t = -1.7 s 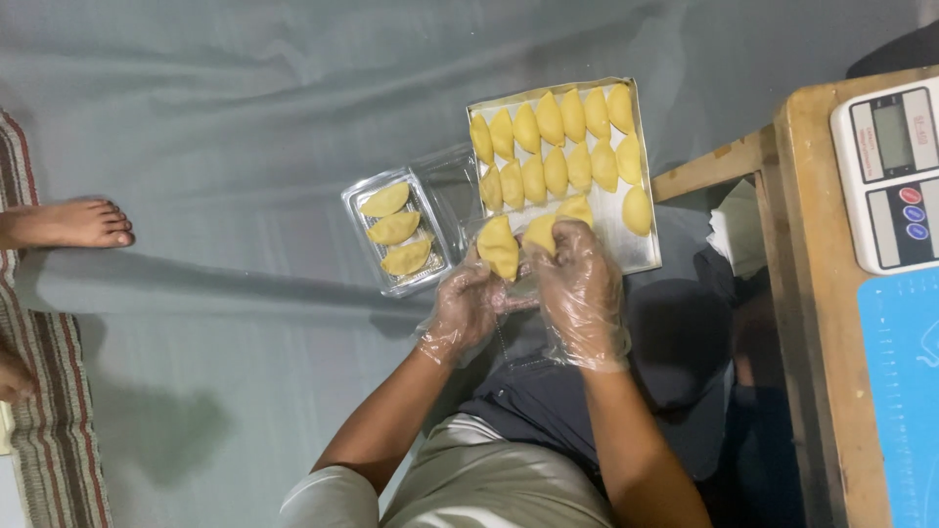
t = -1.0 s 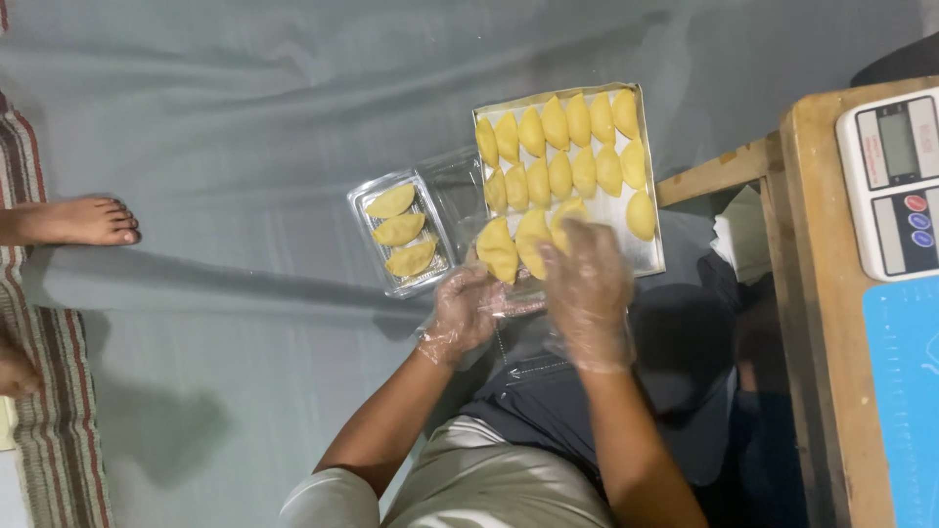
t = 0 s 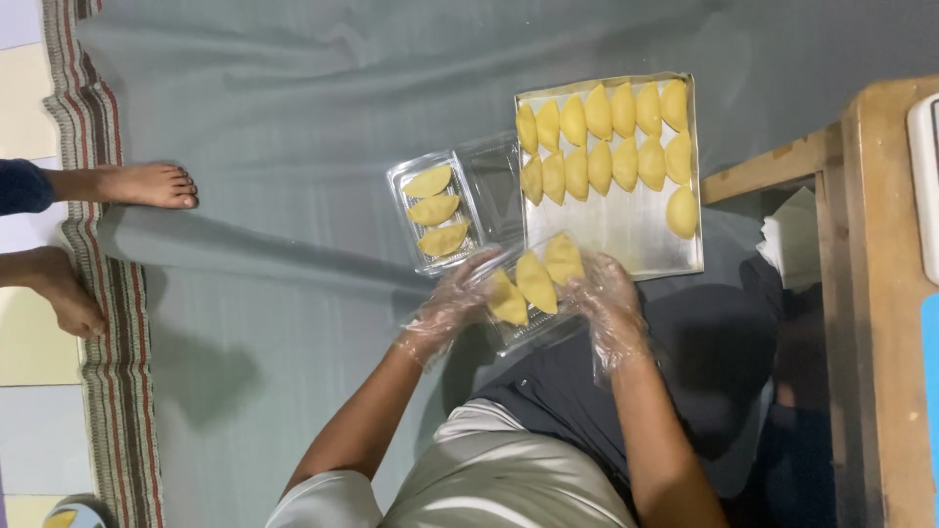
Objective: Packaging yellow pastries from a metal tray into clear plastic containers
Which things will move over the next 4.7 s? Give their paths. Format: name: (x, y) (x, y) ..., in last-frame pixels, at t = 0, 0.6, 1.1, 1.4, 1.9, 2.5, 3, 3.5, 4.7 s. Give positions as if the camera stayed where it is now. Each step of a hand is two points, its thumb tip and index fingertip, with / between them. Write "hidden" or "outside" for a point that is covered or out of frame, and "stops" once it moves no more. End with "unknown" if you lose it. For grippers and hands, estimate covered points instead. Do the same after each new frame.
clear plastic clamshell container: (534, 289) (374, 208) (388, 208) (411, 217) (419, 228) (389, 219) (423, 206) (429, 209) (437, 210)
yellow crescent pastry: (536, 283) (375, 209) (391, 211) (408, 219) (416, 228) (388, 219) (423, 206) (431, 209) (439, 210)
left hand: (503, 284)/(493, 254) (379, 238)/(366, 223) (398, 238)/(384, 225) (411, 249)/(398, 231) (414, 255)/(404, 239) (394, 238)/(393, 226) (440, 248)/(419, 230) (439, 250)/(420, 221) (448, 238)/(424, 211)
right hand: (561, 280)/(591, 247) (532, 261)/(538, 234) (514, 244)/(514, 223) (527, 233)/(530, 224) (519, 222)/(530, 212) (463, 284)/(455, 262) (480, 268)/(489, 218) (461, 265)/(474, 227) (464, 259)/(471, 224)

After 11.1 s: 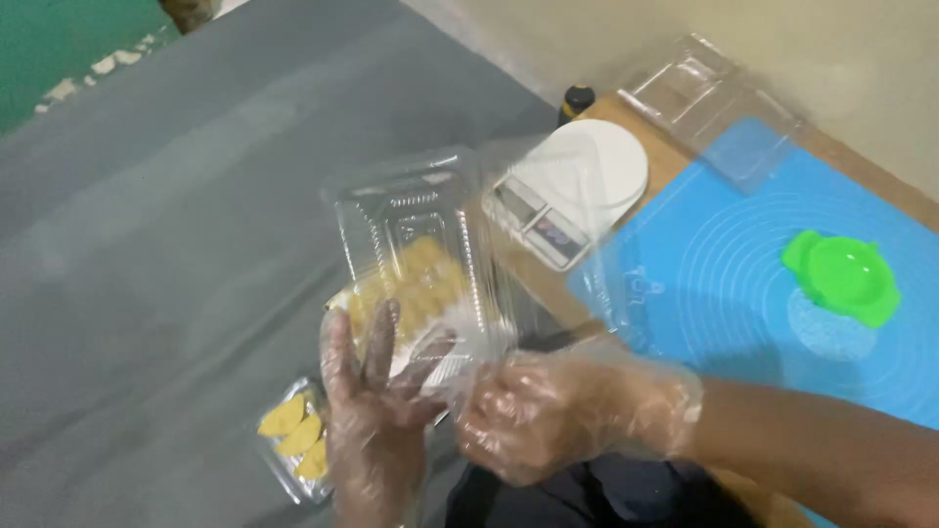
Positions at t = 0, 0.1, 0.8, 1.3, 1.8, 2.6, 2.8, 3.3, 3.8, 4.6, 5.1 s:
clear plastic clamshell container: (469, 264) (447, 313) (396, 431) (428, 427) (460, 431) (475, 431) (476, 432) (478, 440) (450, 472) (465, 454) (444, 431)
clear plastic clamshell container: hidden hidden hidden hidden hidden hidden hidden hidden hidden (488, 451) (715, 152)
left hand: (357, 412)/(335, 318) (351, 387)/(316, 344) (327, 441)/(307, 420) (369, 436)/(380, 420) (405, 435)/(415, 416) (415, 443)/(432, 419) (418, 441)/(427, 421) (393, 422)/(422, 406) (412, 425)/(444, 396) (427, 468)/(438, 409) (374, 441)/(398, 410)
right hand: (462, 419)/(481, 404) (413, 453)/(436, 458) (389, 345)/(371, 336) (459, 361)/(450, 353) (500, 364)/(505, 354) (503, 365)/(517, 367) (503, 360)/(517, 361) (509, 370)/(505, 371) (468, 399)/(467, 408) (521, 397)/(519, 399) (885, 26)/(880, 41)

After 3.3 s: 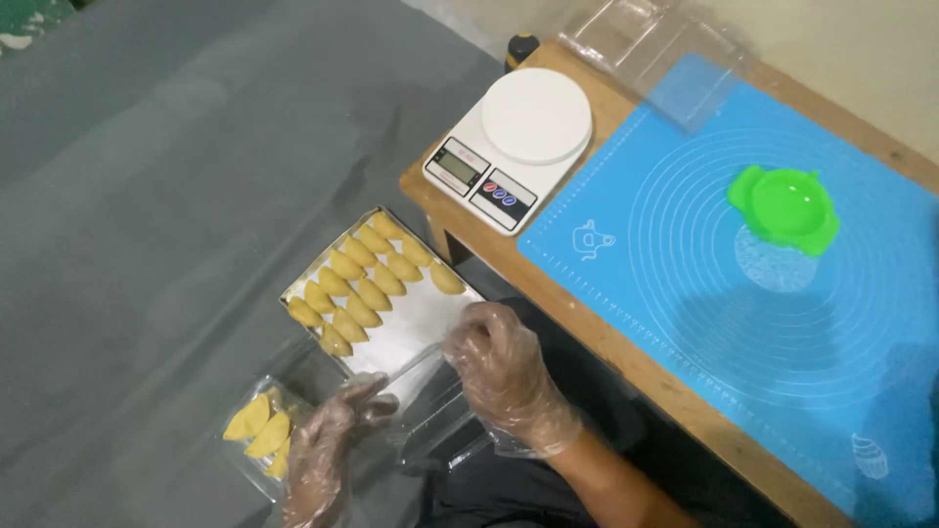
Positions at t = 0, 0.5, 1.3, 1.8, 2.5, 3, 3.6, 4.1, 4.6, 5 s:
clear plastic clamshell container: (433, 411) (407, 445) (425, 426) (409, 405) (378, 392) (353, 381) (324, 416) (337, 394) (345, 377) (348, 373)
clear plastic clamshell container: hidden hidden (448, 419) (647, 91) (642, 53) hidden hidden hidden hidden hidden
left hand: (344, 404)/(376, 384) (366, 404)/(402, 371) (393, 443)/(401, 384) (338, 424)/(360, 390) unknown
right hand: (457, 337)/(453, 339) (411, 371)/(413, 381) (466, 363)/(467, 365) outside outside/(642, 3) unknown

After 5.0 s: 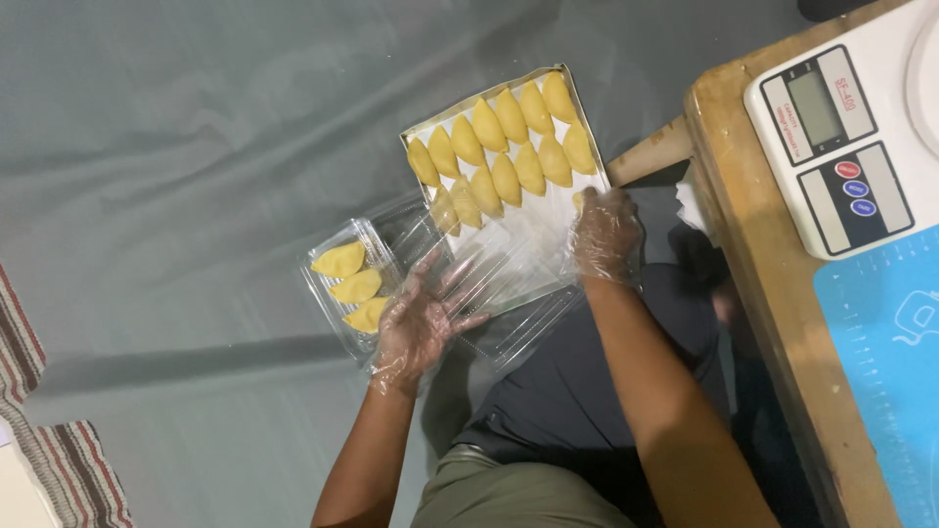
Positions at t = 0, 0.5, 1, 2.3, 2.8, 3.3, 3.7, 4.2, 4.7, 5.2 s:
clear plastic clamshell container: (472, 279) (472, 273) (473, 284) (398, 302) (388, 305) (386, 311) (373, 311) (369, 313) (372, 310) (377, 310)
yellow crescent pastry: (581, 202) (578, 203) (501, 230) (387, 245) (370, 255) (368, 262) (355, 263) (348, 265) (352, 262) (357, 260)
left hand: (416, 285)/(438, 246) (409, 275)/(432, 241) (436, 282)/(459, 244) (323, 318)/(349, 266) (315, 333)/(331, 279) (313, 340)/(328, 286) (304, 347)/(317, 290) (302, 347)/(310, 290) (306, 344)/(315, 288) (310, 343)/(318, 287)
right hand: (587, 203)/(594, 201) (570, 208)/(589, 182) (497, 244)/(498, 213) (523, 213)/(518, 211) (462, 226)/(460, 226) (457, 225)/(458, 225) (456, 217)/(455, 220) (439, 227)/(472, 233) (452, 211)/(465, 217) (429, 196)/(455, 207)

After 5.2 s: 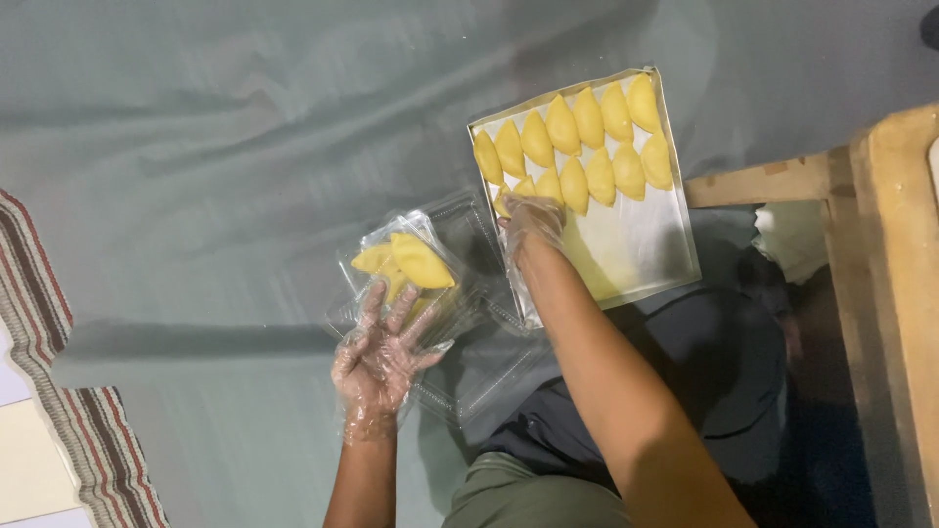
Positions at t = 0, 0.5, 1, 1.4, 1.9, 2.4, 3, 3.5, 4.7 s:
clear plastic clamshell container: (437, 315) (450, 300) (516, 292) (524, 292) (434, 284) (424, 301) (426, 303) (427, 306) (509, 295)
yellow crescent pastry: (421, 261) (443, 242) (516, 220) (525, 219) (423, 228) (407, 248) (415, 250) (415, 252) (513, 232)
yellow crescent pastry: (503, 201) (571, 199) (497, 259) (495, 255) (404, 262) (389, 279) (397, 280) (395, 283) (483, 251)
yellow crescent pastry: (525, 191) (525, 191) (525, 191) (525, 191) (525, 191) (525, 191) (516, 202) (514, 201) (339, 428)
left hand: (366, 344)/(378, 285) (384, 325)/(393, 266) (463, 308)/(463, 246) (471, 314)/(470, 252) (375, 325)/(373, 260) (359, 347)/(361, 282) (367, 347)/(369, 282) (353, 342)/(366, 290) (419, 295)/(441, 255)
right hand: (488, 193)/(510, 205) (549, 202)/(573, 189) (480, 276)/(505, 263) (492, 271)/(507, 257) (625, 210)/(630, 201) (519, 221)/(530, 220) (515, 212)/(528, 212) (522, 209)/(526, 203) (447, 321)/(455, 309)

